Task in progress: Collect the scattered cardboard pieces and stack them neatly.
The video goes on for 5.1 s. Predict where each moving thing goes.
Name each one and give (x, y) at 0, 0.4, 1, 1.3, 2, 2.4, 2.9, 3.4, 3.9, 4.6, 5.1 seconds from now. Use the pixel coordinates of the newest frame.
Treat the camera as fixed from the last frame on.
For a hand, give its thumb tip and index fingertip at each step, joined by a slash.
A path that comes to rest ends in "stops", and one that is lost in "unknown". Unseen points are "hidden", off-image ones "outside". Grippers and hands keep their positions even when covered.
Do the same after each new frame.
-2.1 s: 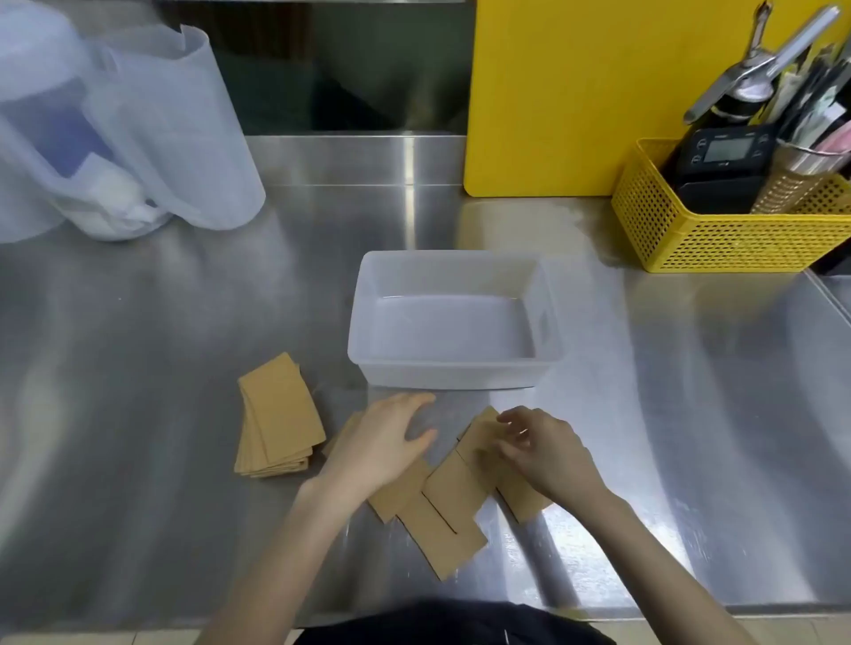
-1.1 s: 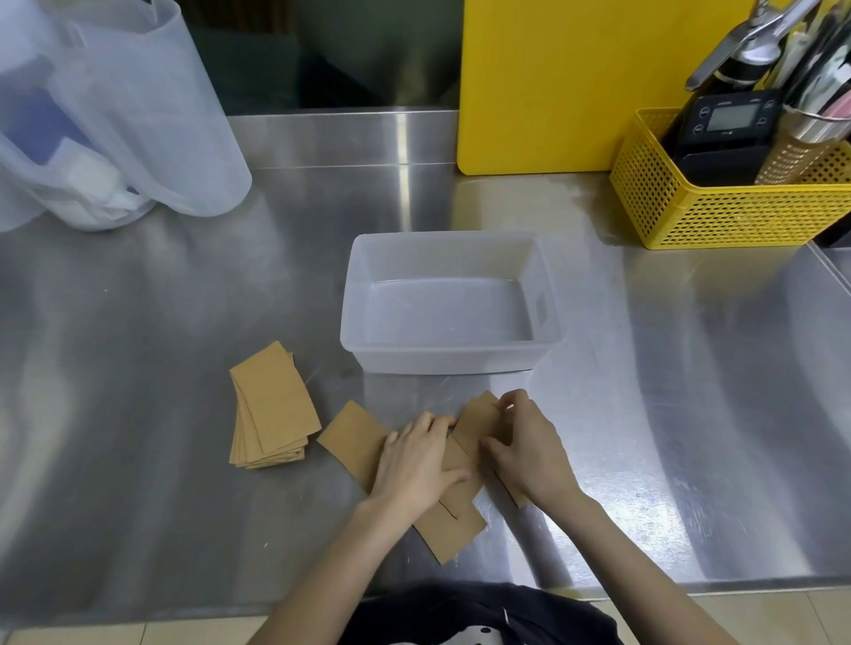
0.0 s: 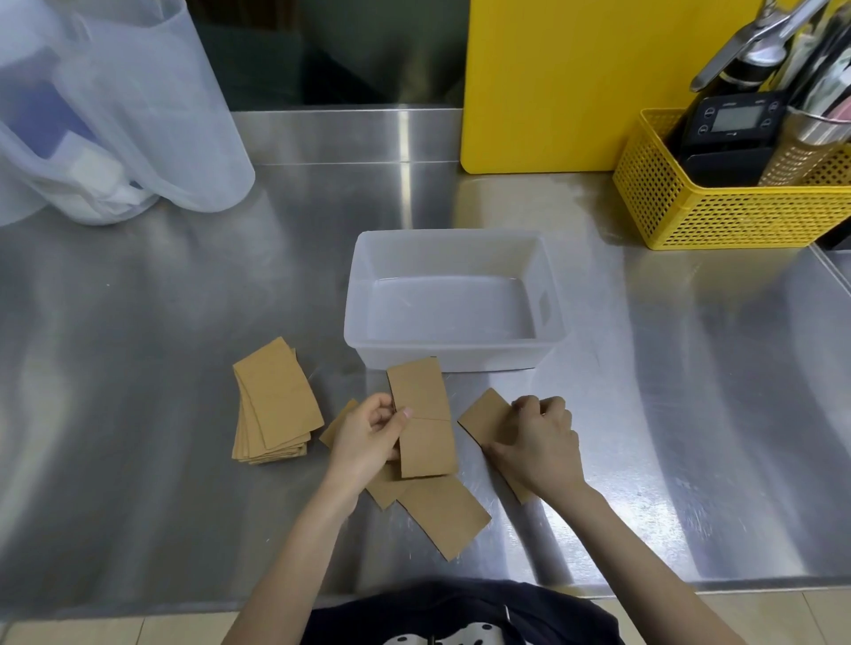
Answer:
brown cardboard sleeve: (501, 443) (505, 445) (483, 412) (454, 421) (400, 414) (335, 408) (305, 408) (310, 408) (319, 409) (336, 419) hidden
brown cardboard sleeve: (374, 463) (374, 463) (374, 463) (374, 463) (374, 463) (374, 463) (326, 460) (333, 437) (358, 437) (300, 420) (298, 435)
left hand: (408, 403)/(407, 402) (405, 409)/(407, 414) (410, 411)/(412, 414) (421, 412)/(422, 406) (377, 402)/(386, 396) (316, 398)/(328, 392) (289, 398)/(300, 395) (294, 399)/(305, 394) (300, 401)/(314, 398) (340, 405)/(346, 391) (341, 411)/(342, 395)
right hand: (487, 439)/(518, 409) (506, 428)/(514, 404) (502, 389)/(486, 386) (476, 397)/(467, 394) (451, 386)/(432, 397) (385, 430)/(395, 416) (367, 470)/(393, 422) (399, 420)/(400, 404) (424, 417)/(416, 389) (386, 402)/(402, 401) (397, 395)/(401, 409)

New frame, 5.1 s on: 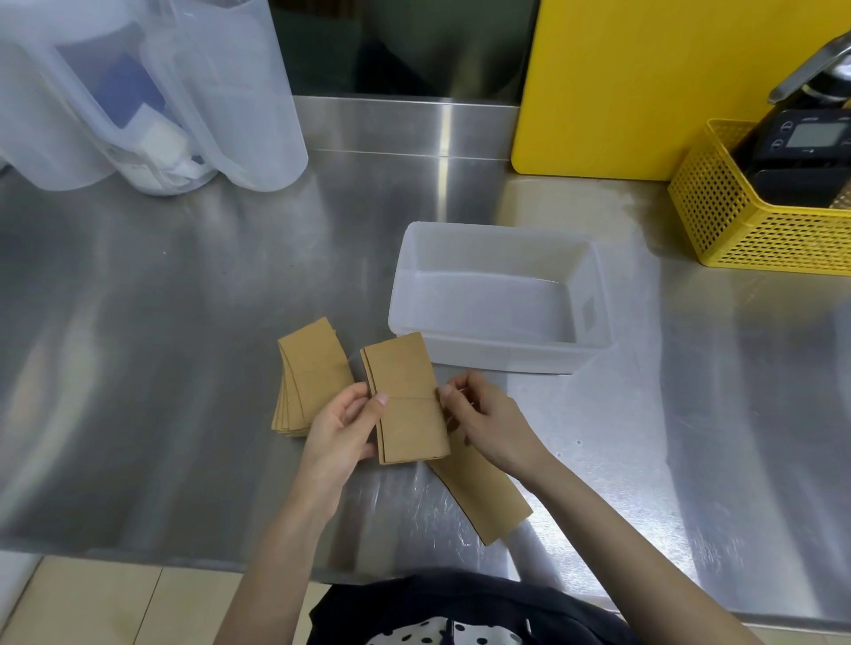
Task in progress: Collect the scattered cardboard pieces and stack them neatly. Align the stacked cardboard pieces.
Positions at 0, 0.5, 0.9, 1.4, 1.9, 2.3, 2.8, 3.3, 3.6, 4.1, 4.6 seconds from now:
brown cardboard sleeve: (406, 398) (390, 395) (390, 394) (390, 398) (421, 405) (427, 408) hidden hidden hidden hidden hidden
brown cardboard sleeve: (479, 488) (477, 484) (478, 481) (492, 441) (468, 402) (453, 404) (455, 414) (440, 384) (460, 399) (484, 416) (482, 426)
left hand: (385, 393)/(385, 379) (366, 391)/(373, 382) (365, 389)/(369, 378) (366, 392)/(369, 381) (406, 396)/(407, 384) (429, 399)/(424, 385) (433, 412)/(439, 392) (419, 395)/(417, 363) (411, 392)/(410, 366) (441, 415)/(430, 399) (447, 419)/(436, 384)
right hand: (439, 384)/(442, 398) (447, 457)/(480, 420) (450, 454)/(477, 425) (481, 399)/(480, 383) (470, 364)/(474, 350) (457, 367)/(463, 366) (453, 375)/(463, 369) (459, 414)/(462, 400) (485, 420)/(488, 401) (517, 427)/(514, 403) (527, 437)/(516, 407)

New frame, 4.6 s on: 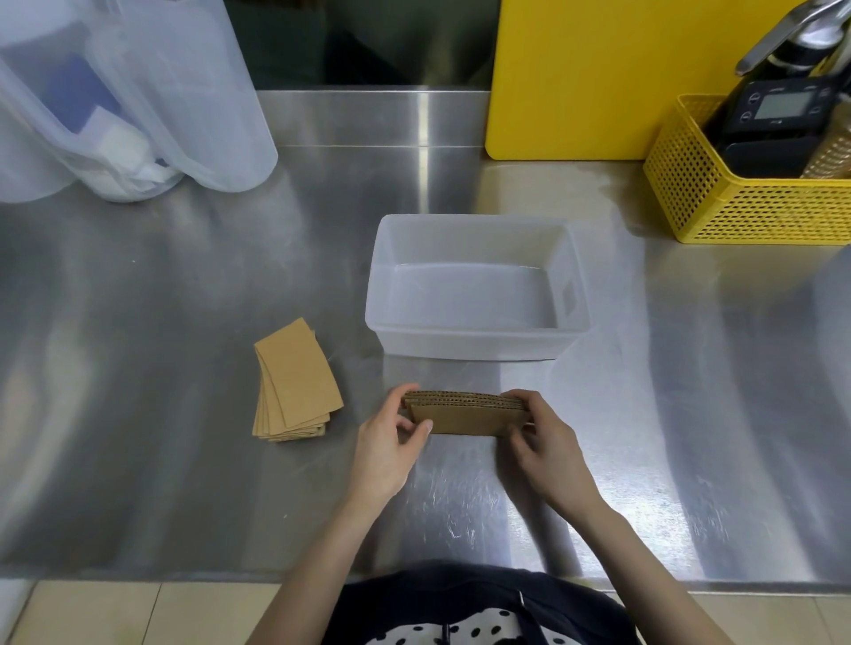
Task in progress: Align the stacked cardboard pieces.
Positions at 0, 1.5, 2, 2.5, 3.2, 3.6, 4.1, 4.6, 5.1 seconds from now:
brown cardboard sleeve: (464, 418) (465, 407) (422, 372) (335, 366) (300, 366) (296, 370) hidden hidden hidden
left hand: (430, 413)/(418, 379) (423, 404)/(412, 403) (379, 375)/(382, 366) (288, 343)/(284, 329) (271, 332)/(274, 320) (269, 338)/(275, 326) (268, 336)/(246, 335) (277, 359)/(271, 361) (292, 377)/(287, 360)
right hand: (512, 426)/(499, 396) (509, 405)/(504, 392) (467, 378)/(468, 345) (370, 377)/(381, 366) (320, 383)/(337, 377) (317, 388)/(335, 384) (296, 371)/(317, 369) (293, 374)/(306, 374) (311, 396)/(314, 378)

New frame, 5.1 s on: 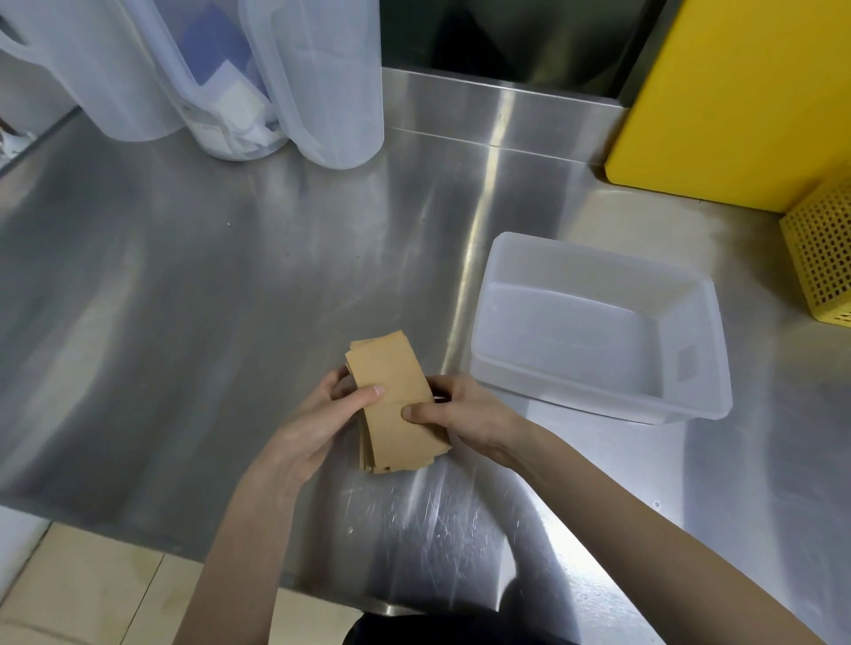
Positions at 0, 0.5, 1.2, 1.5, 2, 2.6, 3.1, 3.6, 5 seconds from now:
stack of brown cardboard sleeves: (396, 402) (419, 429) (598, 452) (586, 446) (575, 438) (565, 432) (575, 453) (590, 469) (571, 455)
left hand: (382, 390)/(374, 367) (401, 427)/(396, 375) (564, 467)/(568, 391) (556, 472)/(560, 394) (568, 473)/(546, 390) (554, 472)/(530, 381) (561, 491)/(540, 393) (551, 495)/(530, 407) (512, 476)/(527, 410)
right hand: (400, 415)/(399, 391) (421, 458)/(421, 400) (575, 487)/(599, 409) (568, 481)/(593, 409) (559, 478)/(593, 401) (555, 476)/(576, 402) (572, 508)/(587, 437) (611, 513)/(594, 417) (598, 493)/(607, 426)

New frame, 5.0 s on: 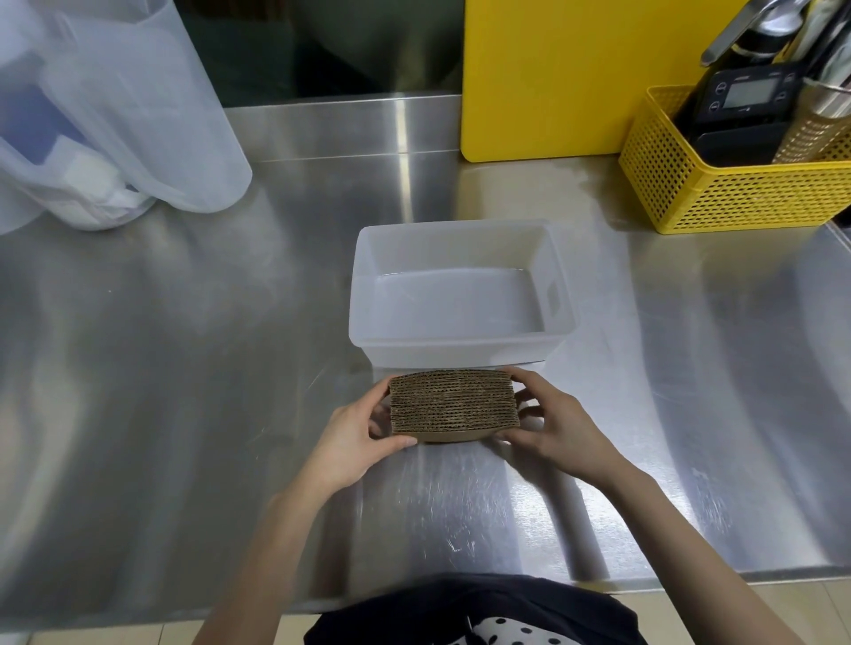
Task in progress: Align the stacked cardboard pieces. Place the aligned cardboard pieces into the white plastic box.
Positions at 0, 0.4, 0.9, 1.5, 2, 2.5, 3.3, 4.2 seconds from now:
stack of brown cardboard sleeves: (453, 406) (454, 407) (452, 418) (449, 390) (435, 302) (427, 254) (416, 293) (404, 305)
left hand: (417, 442)/(417, 380) (417, 443)/(418, 383) (423, 450)/(423, 389) (405, 404)/(403, 361) (389, 274)/(397, 258) (408, 211)/(410, 228) (423, 252)/(399, 277) (419, 266)/(409, 279)
right hand: (497, 434)/(489, 372) (496, 436)/(486, 375) (494, 441)/(488, 380) (494, 386)/(485, 363) (474, 311)/(475, 297) (452, 272)/(453, 284) (422, 316)/(435, 331) (404, 312)/(418, 336)

